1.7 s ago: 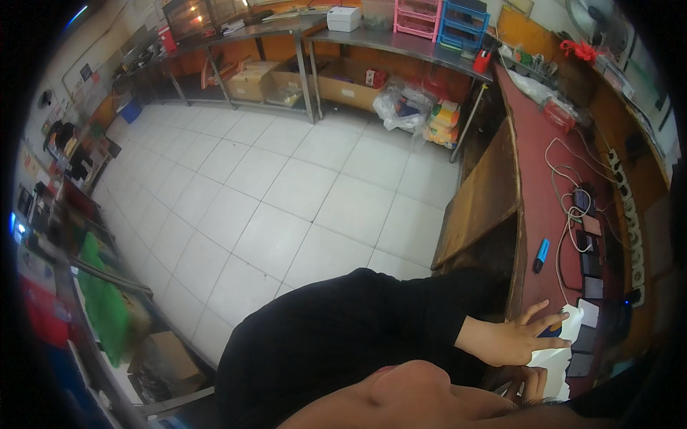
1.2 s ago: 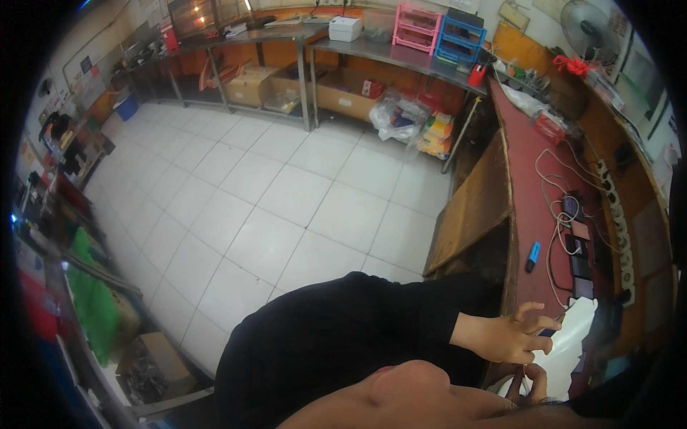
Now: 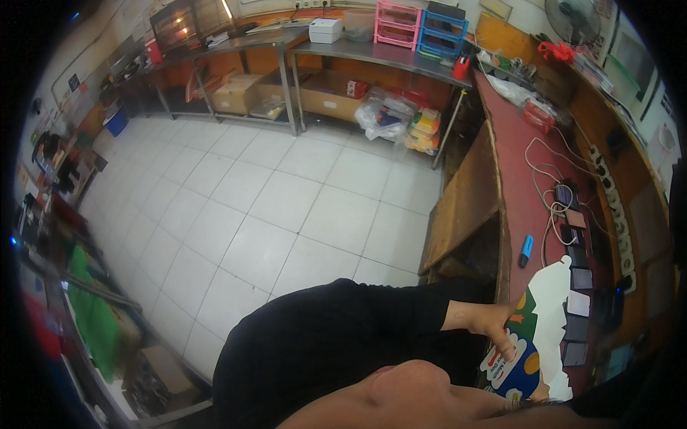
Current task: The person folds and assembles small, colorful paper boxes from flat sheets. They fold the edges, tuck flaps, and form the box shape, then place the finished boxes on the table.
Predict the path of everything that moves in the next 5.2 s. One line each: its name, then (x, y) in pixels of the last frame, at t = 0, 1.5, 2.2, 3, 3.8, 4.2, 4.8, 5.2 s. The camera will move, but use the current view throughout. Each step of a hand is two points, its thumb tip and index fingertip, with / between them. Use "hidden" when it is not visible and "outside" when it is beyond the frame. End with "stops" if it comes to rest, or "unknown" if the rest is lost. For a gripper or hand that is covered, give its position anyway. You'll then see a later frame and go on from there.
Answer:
colorful folding paper box: (531, 341) (544, 268) (547, 339) (532, 333) (519, 330) (527, 330) (520, 328) (521, 329)
left hand: (502, 365)/(527, 343) (531, 287)/(532, 250) (524, 344)/(550, 336) (528, 327)/(539, 312) (512, 312)/(512, 300) (518, 303)/(514, 297) (509, 311)/(520, 301) (513, 307)/(518, 300)
right hand: (509, 388)/(514, 379) (525, 364)/(547, 343) (516, 361)/(526, 352) (527, 361)/(537, 360) (521, 358)/(522, 364) (529, 353)/(528, 359) (515, 358)/(533, 349) (521, 355)/(521, 352)

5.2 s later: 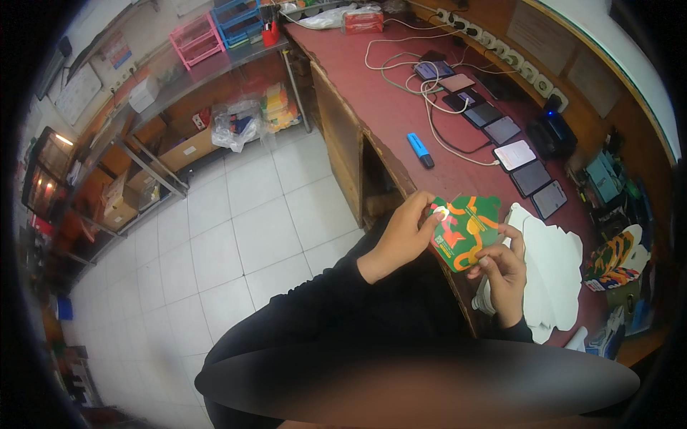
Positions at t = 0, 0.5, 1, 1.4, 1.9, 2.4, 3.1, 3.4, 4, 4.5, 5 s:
colorful folding paper box: (464, 231) (464, 239) (455, 243) (448, 248) (441, 251) (445, 235) (453, 221) (471, 223) (486, 246) (486, 262) (478, 261)
left hand: (439, 216)/(439, 205) (437, 232)/(444, 208) (452, 236)/(462, 203) (452, 251)/(462, 238) (444, 252)/(456, 241) (445, 261)/(466, 250) (452, 252)/(471, 250) (435, 242)/(456, 200) (453, 253)/(471, 240) (457, 276)/(472, 262) (457, 277)/(455, 252)
right hand: (482, 256)/(481, 251) (476, 260)/(480, 264) (469, 268)/(483, 267) (473, 270)/(484, 268) (466, 279)/(483, 251) (457, 274)/(488, 218) (466, 269)/(468, 255) (482, 258)/(488, 238) (497, 260)/(510, 246) (481, 275)/(484, 266) (478, 270)/(484, 246)

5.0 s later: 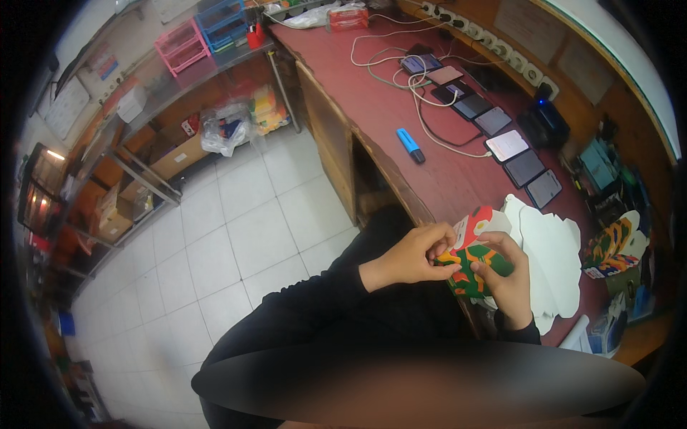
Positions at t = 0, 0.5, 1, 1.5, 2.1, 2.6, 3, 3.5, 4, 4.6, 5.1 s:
colorful folding paper box: (474, 255) (474, 257) (478, 257) (479, 253) (477, 254) (478, 246) (472, 240) (474, 223) (544, 249) (659, 231) (631, 235)
left hand: (454, 272)/(450, 247) (455, 273)/(452, 256) (451, 279)/(464, 264) (447, 274)/(456, 263) (444, 272)/(452, 256) (442, 256)/(465, 245) (438, 258)/(438, 251) (441, 240)/(438, 229) (500, 255)/(529, 148) (484, 202)/(476, 126) (448, 201)/(441, 149)
right hand: (475, 265)/(480, 240) (474, 266)/(482, 232) (471, 268)/(481, 233) (465, 267)/(478, 232) (462, 269)/(469, 246) (454, 272)/(460, 265) (473, 271)/(487, 244) (473, 275)/(507, 234) (513, 293)/(569, 243) (643, 235)/(670, 247) (633, 227)/(661, 232)

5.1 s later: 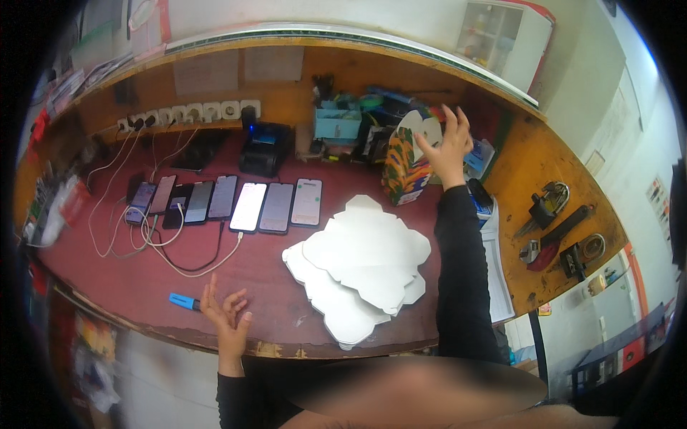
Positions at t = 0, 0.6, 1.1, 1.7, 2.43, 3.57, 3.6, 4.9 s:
colorful folding paper box: (367, 252) (367, 252) (367, 252) (358, 260) (356, 233) (361, 214) (359, 216) (348, 241)
left hand: (250, 313)/(206, 280) (258, 319)/(212, 282) (259, 317)/(223, 280) (259, 310)/(223, 277) (308, 256)/(296, 231) (319, 293)/(297, 228) (322, 287)/(294, 226) (300, 263)/(302, 253)
right hand: (410, 139)/(442, 110) (394, 126)/(404, 114) (377, 199)/(386, 175) (370, 242)/(393, 211) (389, 239)/(398, 212) (393, 261)/(393, 251) (390, 262)/(390, 252) (370, 283)/(376, 278)

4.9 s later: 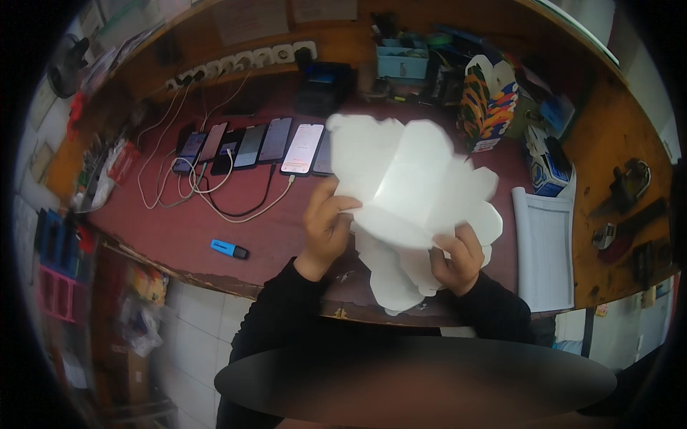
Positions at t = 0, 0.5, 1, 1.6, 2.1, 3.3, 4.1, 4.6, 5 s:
colorful folding paper box: (408, 188) (412, 191) (416, 202) (422, 206) (435, 206) (412, 253) (424, 217) (421, 216) (406, 185)
left hand: (352, 211)/(354, 199) (362, 206)/(357, 198) (346, 200)/(339, 197) (356, 214)/(347, 207) (376, 237)/(375, 216) (372, 221)/(366, 215) (386, 261)/(392, 188) (398, 266)/(382, 182) (384, 228)/(368, 202)
right hand: (430, 241)/(437, 237) (429, 227)/(454, 205) (491, 201)/(485, 172) (464, 215)/(470, 197) (490, 194)/(498, 180) (440, 212)/(438, 198) (464, 189)/(459, 189) (466, 193)/(466, 185) (430, 223)/(446, 180)

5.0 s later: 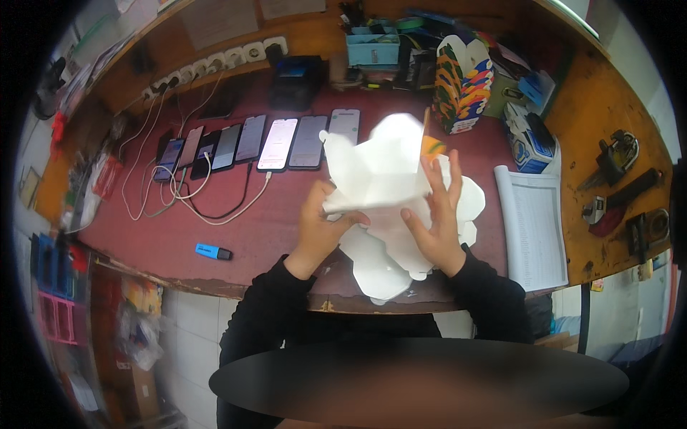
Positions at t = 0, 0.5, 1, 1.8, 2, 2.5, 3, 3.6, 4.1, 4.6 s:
colorful folding paper box: (381, 172) (386, 189) (372, 164) (362, 178) (360, 177) (357, 180) (357, 180) (374, 200) (380, 210) (385, 211)
left hand: (364, 217)/(345, 192) (376, 239)/(364, 200) (330, 186)/(311, 169) (362, 209)/(363, 194) (361, 209)/(362, 194) (360, 207)/(363, 193) (360, 208)/(362, 193) (375, 235)/(373, 209) (383, 245)/(384, 229) (384, 247)/(388, 225)
right hand: (410, 208)/(422, 163) (413, 203)/(418, 199) (406, 216)/(396, 211) (386, 226)/(397, 229) (386, 226)/(397, 229) (389, 218)/(400, 217) (390, 221)/(398, 213) (391, 237)/(410, 165) (403, 240)/(408, 190) (410, 246)/(379, 217)

